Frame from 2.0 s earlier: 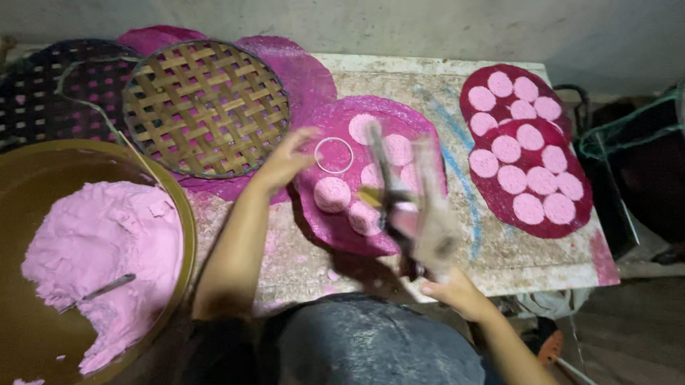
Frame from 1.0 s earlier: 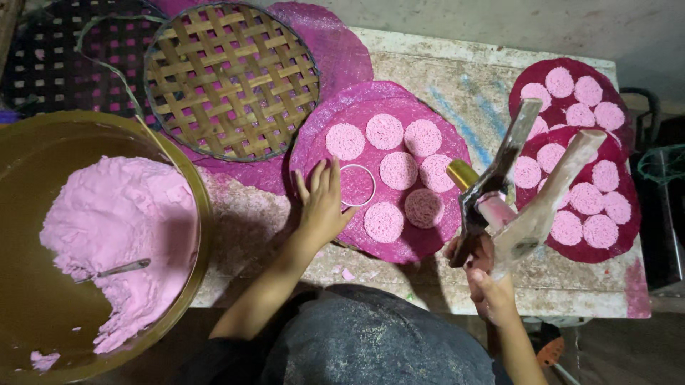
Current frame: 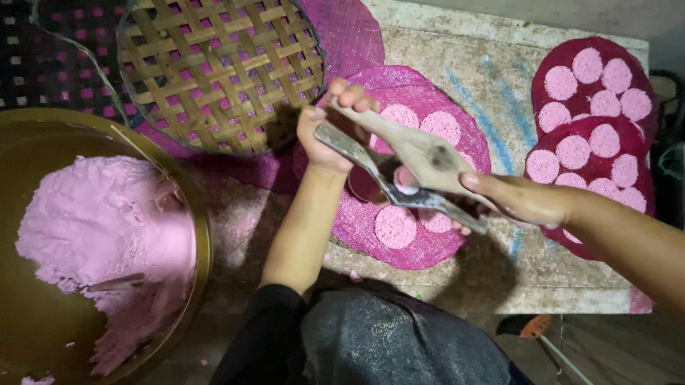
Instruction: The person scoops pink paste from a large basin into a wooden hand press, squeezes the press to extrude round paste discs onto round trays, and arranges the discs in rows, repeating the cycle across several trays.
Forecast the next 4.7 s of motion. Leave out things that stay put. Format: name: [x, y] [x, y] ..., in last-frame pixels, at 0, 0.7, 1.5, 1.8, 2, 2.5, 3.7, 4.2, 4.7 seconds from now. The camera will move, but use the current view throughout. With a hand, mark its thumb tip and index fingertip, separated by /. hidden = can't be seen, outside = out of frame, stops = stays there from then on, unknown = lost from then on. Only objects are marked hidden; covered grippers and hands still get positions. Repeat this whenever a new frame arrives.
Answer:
wooden hand press with brass cylinder: [412, 169] [396, 154] [389, 151] [390, 148] [403, 156] [527, 193] [525, 215] [423, 190] [323, 154]
white ring mould: [367, 183] [367, 183] [367, 183] [367, 183] [367, 183] [385, 185] [332, 178] stops
left hand: [317, 110]/[335, 93] [306, 99]/[326, 97] [308, 84]/[323, 87] [306, 77]/[330, 79] [352, 125]/[351, 89] [371, 210]/[393, 147] [312, 166]/[308, 165] [300, 141]/[332, 121] [187, 116]/[227, 125]
right hand: [469, 178]/[452, 216] [432, 171]/[432, 181] [425, 171]/[425, 186] [424, 169]/[418, 160] [435, 198]/[424, 175] [541, 265]/[500, 217] [545, 283]/[499, 233] [467, 225]/[440, 238] [362, 160]/[383, 180]

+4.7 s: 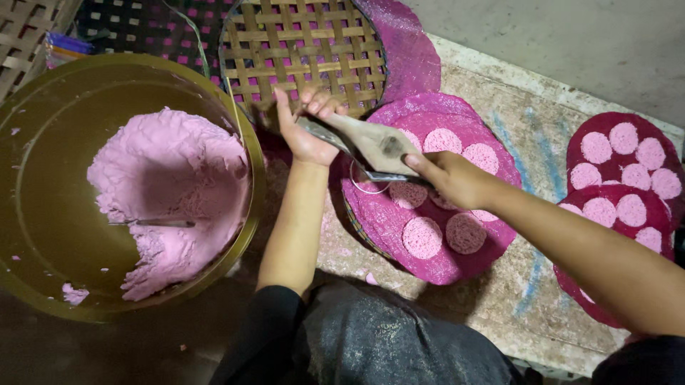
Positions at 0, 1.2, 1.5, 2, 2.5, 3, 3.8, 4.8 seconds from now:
wooden hand press with brass cylinder: [377, 148] [377, 143] [387, 134] [401, 124] [453, 159] [489, 188] [502, 195] [314, 81]
white ring mould: [369, 174] [369, 174] [369, 174] [369, 174] [372, 175] [371, 176] [370, 174] [304, 255]
left hand: [273, 89]/[303, 104] [291, 82]/[315, 99] [296, 70]/[325, 87] [352, 158]/[349, 135] [353, 193]/[384, 195] [367, 198]/[369, 193] [372, 201]/[365, 143] [311, 278]/[290, 230]
right hand: [411, 158]/[421, 185] [406, 154]/[411, 164] [421, 148]/[432, 160] [435, 151]/[434, 174] [482, 201]/[452, 217] [512, 238]/[474, 241] [524, 247]/[482, 246] [286, 118]/[295, 110]

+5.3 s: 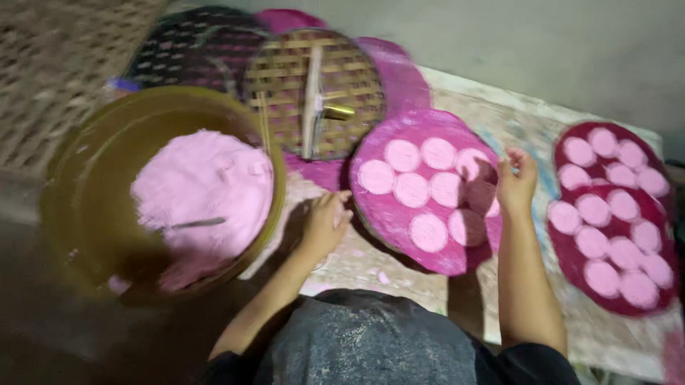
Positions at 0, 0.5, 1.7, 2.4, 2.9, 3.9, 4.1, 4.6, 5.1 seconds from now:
wooden hand press with brass cylinder: [316, 107] [316, 107] [316, 107] [316, 107] [325, 102] [115, 190] [57, 214] outside [203, 227]
round pink mesh mat with paste discs: [428, 190] [435, 193] [590, 287] [596, 277] stops
left hand: [346, 215]/[346, 193] [383, 148]/[380, 141] [578, 229]/[575, 228] [485, 252]/[491, 244] [200, 274]/[213, 260] outside outside outside [103, 228]/[132, 239]
right hand: [498, 148]/[507, 138] [509, 208]/[518, 204] outside [565, 261]/[565, 256] [308, 126]/[313, 116] [267, 142]/[279, 127] [61, 258]/[74, 230] outside [180, 276]/[170, 265]

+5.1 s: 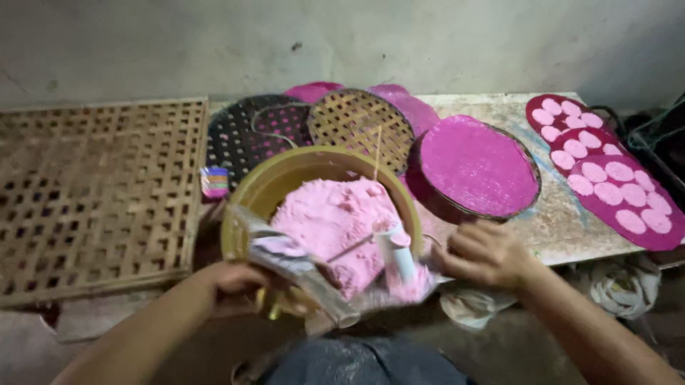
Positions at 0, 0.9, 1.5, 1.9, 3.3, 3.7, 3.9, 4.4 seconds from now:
wooden hand press with brass cylinder: [326, 273] [301, 220] [252, 242] [250, 245] [341, 224] [325, 227] [315, 210] [297, 213]
flat metal spatula: [349, 249] [349, 249] [332, 266] [296, 251] [385, 185] [380, 201] [342, 181] [365, 198]
left hand: [278, 291]/[295, 297] [320, 238]/[305, 226] [276, 249]/[262, 239] [273, 245]/[260, 236] [350, 225]/[331, 205] [331, 235]/[316, 232] [325, 212]/[299, 199] [313, 218]/[285, 196]
right hand: [437, 258]/[435, 248] [387, 216]/[366, 190] [358, 246]/[347, 239] [328, 251]/[307, 247] [407, 170]/[388, 171] [400, 190]/[378, 188] [385, 191]/[361, 175] [373, 205]/[353, 191]

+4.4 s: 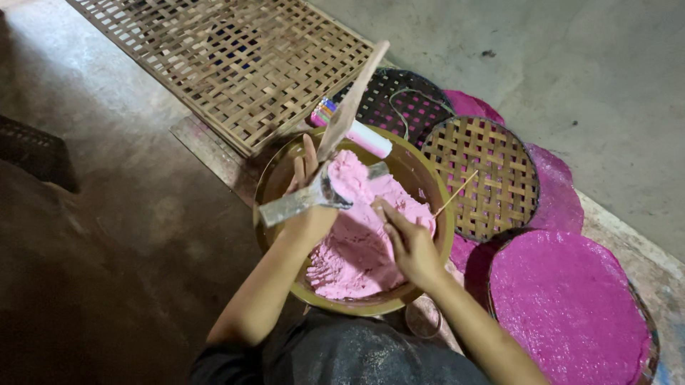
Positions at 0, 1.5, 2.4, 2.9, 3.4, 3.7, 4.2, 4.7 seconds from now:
wooden hand press with brass cylinder: [324, 174] [316, 200] [325, 203] [303, 152] [295, 132] [389, 221] [523, 340] [570, 348]
flat metal spatula: [380, 212] [362, 203] [338, 202] [326, 202] [336, 233] [338, 239] [342, 248] [342, 248]
left hand: [337, 192]/[330, 156] [330, 211]/[323, 187] [328, 212]/[332, 182] [319, 172]/[299, 133] [303, 153]/[287, 121] [356, 257]/[366, 255] [498, 341]/[514, 317] [471, 323]/[484, 289]
right hand: [387, 227]/[383, 201] [423, 223]/[408, 208] [359, 222]/[352, 210] [350, 229]/[338, 199] [343, 250]/[335, 222] [470, 220]/[485, 172] outside/[646, 384] outside/[551, 377]

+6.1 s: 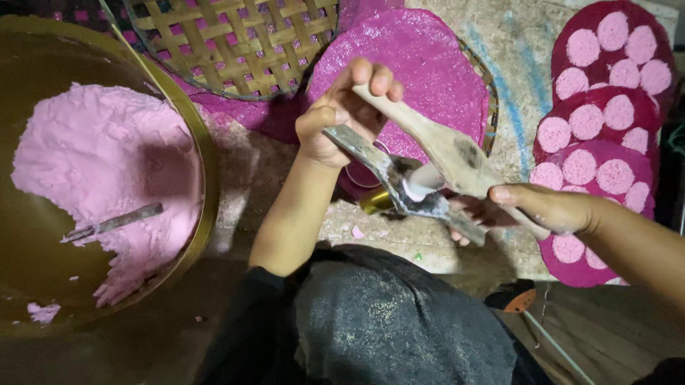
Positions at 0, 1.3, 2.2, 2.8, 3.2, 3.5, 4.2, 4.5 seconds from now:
wooden hand press with brass cylinder: [433, 171] [376, 135] [383, 128] [512, 129] [489, 124] [389, 127] [364, 87] [336, 90]
white ring mould: [366, 165] [366, 165] [366, 165] [367, 160] [343, 122] stops
left hand: [338, 113]/[361, 84] [285, 58]/[302, 67] [303, 49]/[335, 52] [365, 187]/[362, 114] [356, 139]/[332, 71] [261, 45]/[328, 31] [265, 36]/[286, 53] [231, 29]/[260, 49]
right hand: [496, 190]/[448, 204] [415, 163]/[417, 184] [427, 166]/[411, 163] [541, 190]/[488, 146] [519, 179]/[474, 147] [434, 140]/[415, 170] [394, 105]/[413, 115] [371, 111]/[379, 114]

